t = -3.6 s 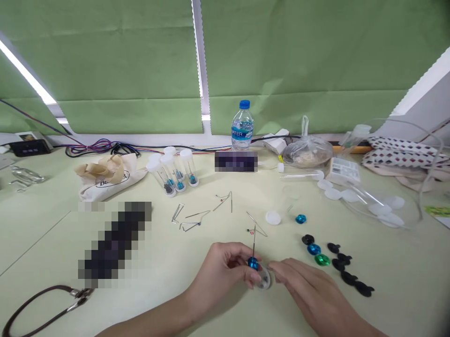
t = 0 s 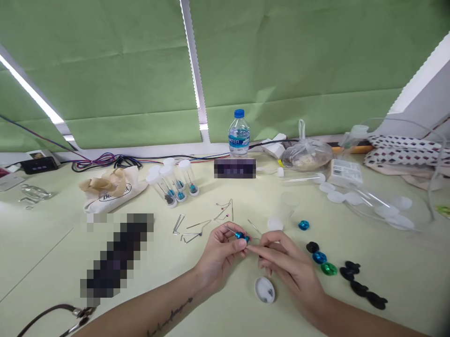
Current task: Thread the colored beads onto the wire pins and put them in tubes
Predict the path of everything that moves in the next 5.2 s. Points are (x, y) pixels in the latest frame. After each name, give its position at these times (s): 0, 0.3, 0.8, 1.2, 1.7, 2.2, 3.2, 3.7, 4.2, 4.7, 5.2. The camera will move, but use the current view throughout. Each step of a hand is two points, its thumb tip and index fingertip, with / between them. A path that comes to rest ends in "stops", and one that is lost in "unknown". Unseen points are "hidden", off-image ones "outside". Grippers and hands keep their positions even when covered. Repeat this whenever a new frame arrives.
blue bead assembly on a wire pin: (241, 237) (243, 238) (247, 245) (247, 246) (247, 247) (247, 247) (247, 248) (247, 248) stops
left hand: (248, 242)/(243, 236) (247, 241)/(243, 236) (253, 257)/(244, 245) (254, 257)/(245, 245) (254, 260)/(243, 246) (255, 261)/(243, 246) (257, 262)/(245, 247) (256, 260)/(244, 246) (256, 260)/(244, 246) (257, 260)/(245, 245) (255, 256)/(243, 243)
right hand: (271, 257)/(250, 252) (265, 247)/(258, 245) (267, 254)/(264, 249) (267, 255)/(263, 252) (266, 256)/(262, 251) (267, 257)/(261, 255) (265, 258)/(261, 253) (263, 254)/(258, 248) (263, 257)/(262, 250) (264, 259)/(262, 252) (263, 256)/(258, 248)

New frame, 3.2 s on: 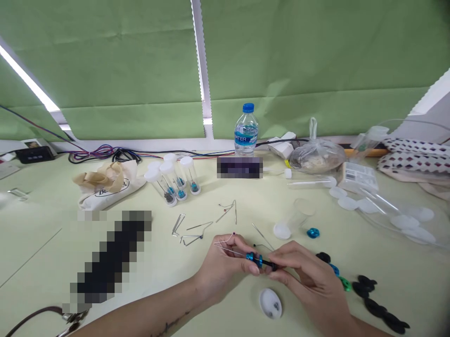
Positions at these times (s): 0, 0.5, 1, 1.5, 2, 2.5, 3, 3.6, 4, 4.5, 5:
blue bead assembly on a wire pin: (254, 258) (253, 258) (253, 258) (253, 257) (252, 254) (252, 256) (253, 258) (253, 259) (254, 261) (255, 261) (250, 250)
black stemmed knob: (271, 266) (271, 263) (271, 262) (270, 262) (269, 258) (269, 261) (270, 262) (270, 263) (270, 263) (272, 267) (267, 255)
left hand: (265, 275)/(251, 257) (264, 273)/(250, 255) (264, 273)/(250, 255) (265, 273)/(251, 255) (262, 268)/(248, 252) (262, 271)/(249, 253) (263, 274)/(251, 255) (264, 275)/(251, 257) (265, 277)/(251, 258) (266, 280)/(253, 259) (258, 264)/(247, 248)
right hand: (273, 271)/(269, 266) (271, 267)/(266, 260) (270, 268)/(270, 261) (271, 270)/(269, 263) (269, 266)/(265, 258) (271, 268)/(266, 260) (270, 268)/(268, 263) (271, 265)/(271, 265) (270, 259)/(270, 267) (269, 253)/(276, 282) (275, 250)/(266, 268)

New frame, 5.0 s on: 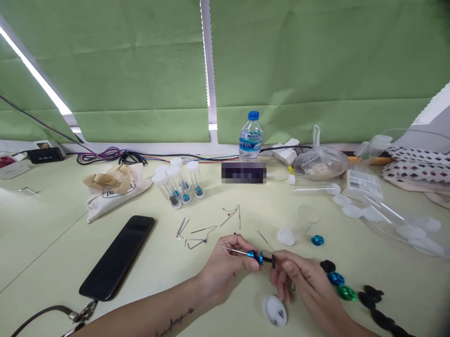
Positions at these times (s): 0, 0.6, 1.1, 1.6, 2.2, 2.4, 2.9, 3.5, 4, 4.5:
left hand: (263, 270)/(252, 253) (265, 272)/(253, 255) (264, 273)/(253, 257) (262, 267)/(252, 254) (262, 267)/(251, 253) (264, 270)/(252, 254) (266, 277)/(252, 257) (268, 283)/(253, 261) (265, 274)/(251, 256) (266, 278)/(252, 258)
right hand: (280, 256)/(271, 275) (277, 272)/(268, 263) (276, 272)/(267, 260) (276, 270)/(270, 255) (277, 270)/(269, 256) (281, 268)/(271, 254) (278, 271)/(271, 263) (277, 271)/(273, 267) (277, 270)/(271, 254) (276, 271)/(272, 263)

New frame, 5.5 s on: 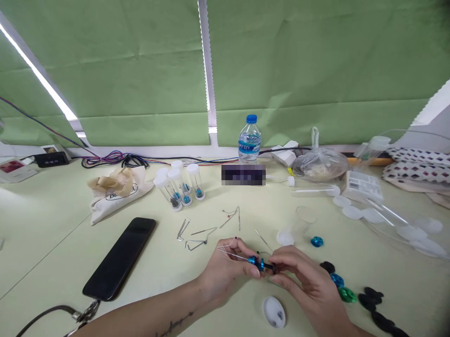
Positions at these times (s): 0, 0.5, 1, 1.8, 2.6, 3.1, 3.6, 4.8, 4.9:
right hand: (275, 273)/(270, 266) (274, 270)/(272, 249) (274, 273)/(270, 266) (274, 271)/(268, 264) (273, 269)/(269, 258) (272, 269)/(268, 255) (272, 272)/(269, 252) (282, 268)/(270, 254) (287, 269)/(269, 259)

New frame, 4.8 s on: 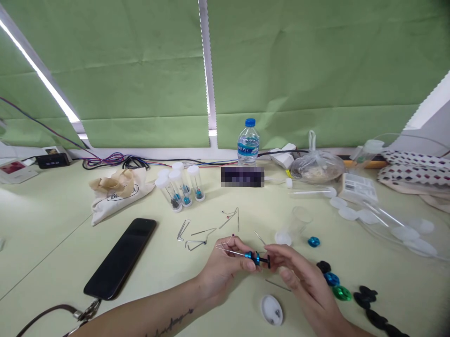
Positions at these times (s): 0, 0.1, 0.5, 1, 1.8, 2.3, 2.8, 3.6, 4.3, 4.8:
right hand: (279, 266)/(268, 252) (284, 267)/(267, 257) (285, 263)/(268, 252) (288, 263)/(269, 253) stops

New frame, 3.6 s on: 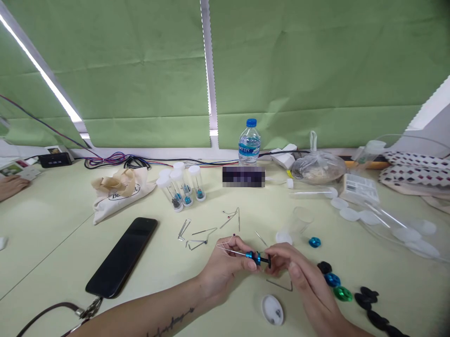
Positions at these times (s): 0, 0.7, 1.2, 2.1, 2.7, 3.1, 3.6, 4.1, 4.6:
right hand: (290, 263)/(270, 256) (291, 264)/(269, 257) (291, 262)/(271, 254) (290, 261)/(272, 255) (290, 261)/(271, 257) (291, 261)/(271, 256) (292, 260)/(271, 256) (293, 261)/(270, 256) (276, 265)/(267, 252)

